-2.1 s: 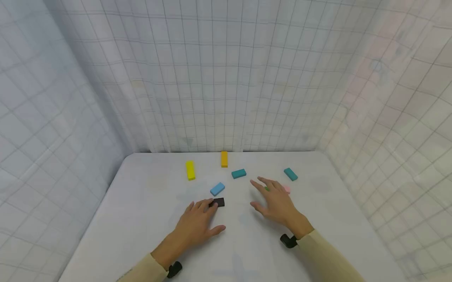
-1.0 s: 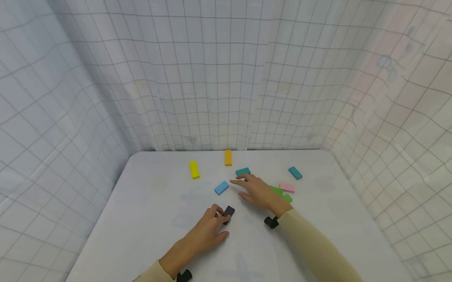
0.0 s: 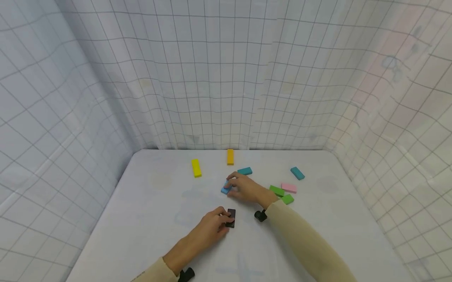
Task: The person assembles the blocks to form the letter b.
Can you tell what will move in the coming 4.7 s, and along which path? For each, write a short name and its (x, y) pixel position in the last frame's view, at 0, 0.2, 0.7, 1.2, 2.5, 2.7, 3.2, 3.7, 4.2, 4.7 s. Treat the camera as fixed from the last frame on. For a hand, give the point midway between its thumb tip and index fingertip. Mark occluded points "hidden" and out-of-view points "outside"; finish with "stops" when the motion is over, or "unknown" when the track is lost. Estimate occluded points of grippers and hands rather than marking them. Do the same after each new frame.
light blue block: (227, 187) (228, 187) (230, 187) (231, 190) (231, 201) stops
left hand: (224, 224) (224, 222) (223, 221) (223, 223) (222, 222) (223, 222) (223, 222) (223, 222) (218, 215) (195, 182)
right hand: (220, 192) (220, 192) (222, 191) (224, 195) (225, 206) (225, 205) (225, 205) (225, 210) stops

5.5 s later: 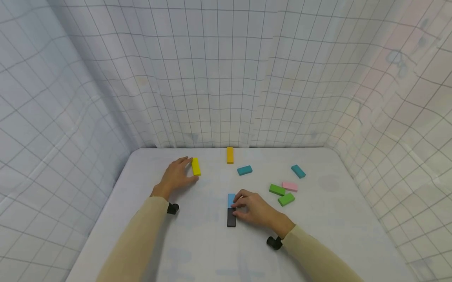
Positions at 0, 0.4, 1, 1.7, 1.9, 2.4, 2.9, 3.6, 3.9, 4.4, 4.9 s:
yellow block: (196, 167) (196, 167) (197, 169) (217, 174) (221, 175) (229, 179) (232, 181) stops
left hand: (187, 168) (189, 167) (191, 169) (211, 175) (215, 176) (223, 180) (225, 182) (225, 184) (225, 185) (224, 184) (220, 162)

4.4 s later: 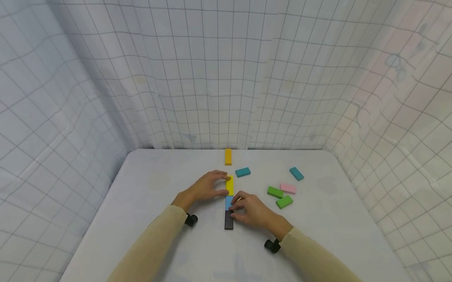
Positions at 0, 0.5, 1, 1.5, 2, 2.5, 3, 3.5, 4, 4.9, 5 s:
orange block: (228, 157) (228, 157) (228, 159) (230, 165) stops
left hand: (222, 185) (219, 164) (221, 165) (223, 168) (224, 170) (224, 172) (221, 188) (220, 198) stops
right hand: (224, 214) (223, 214) (223, 214) (223, 213) (223, 213) (223, 214) (223, 213) (223, 213) (223, 212) (234, 175) (234, 176)

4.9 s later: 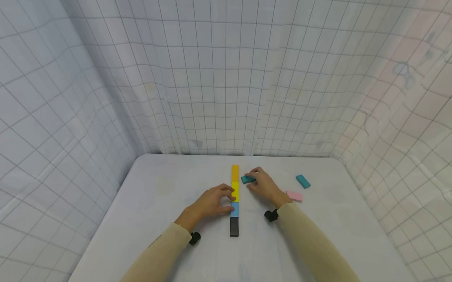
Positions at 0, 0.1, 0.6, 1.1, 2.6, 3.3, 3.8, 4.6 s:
teal block: (249, 179) (248, 180) (249, 187) (247, 190) stops
right hand: (239, 180) (239, 181) (240, 188) (237, 191) (246, 191) (268, 198) stops

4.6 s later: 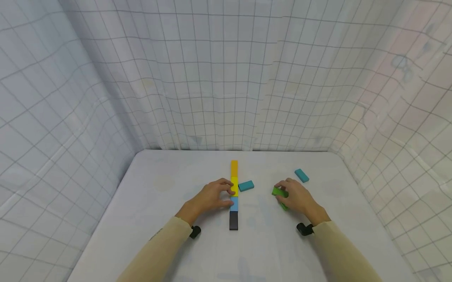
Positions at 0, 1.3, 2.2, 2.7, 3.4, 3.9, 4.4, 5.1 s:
green block: (280, 193) (276, 190) (264, 186) stops
right hand: (269, 193) (265, 190) (254, 185) (252, 186) (251, 186) (251, 186) (251, 187) (261, 190)

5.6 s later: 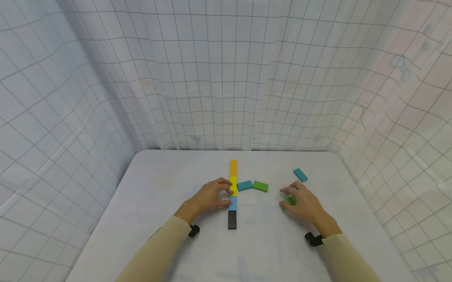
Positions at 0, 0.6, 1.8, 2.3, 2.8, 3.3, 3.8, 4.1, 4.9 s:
green block: (288, 202) (288, 203) (288, 204) (286, 204) (281, 203) (276, 203) (272, 201) stops
right hand: (273, 198) (276, 203) (277, 204) (277, 204) (272, 203) (268, 203) (264, 202) stops

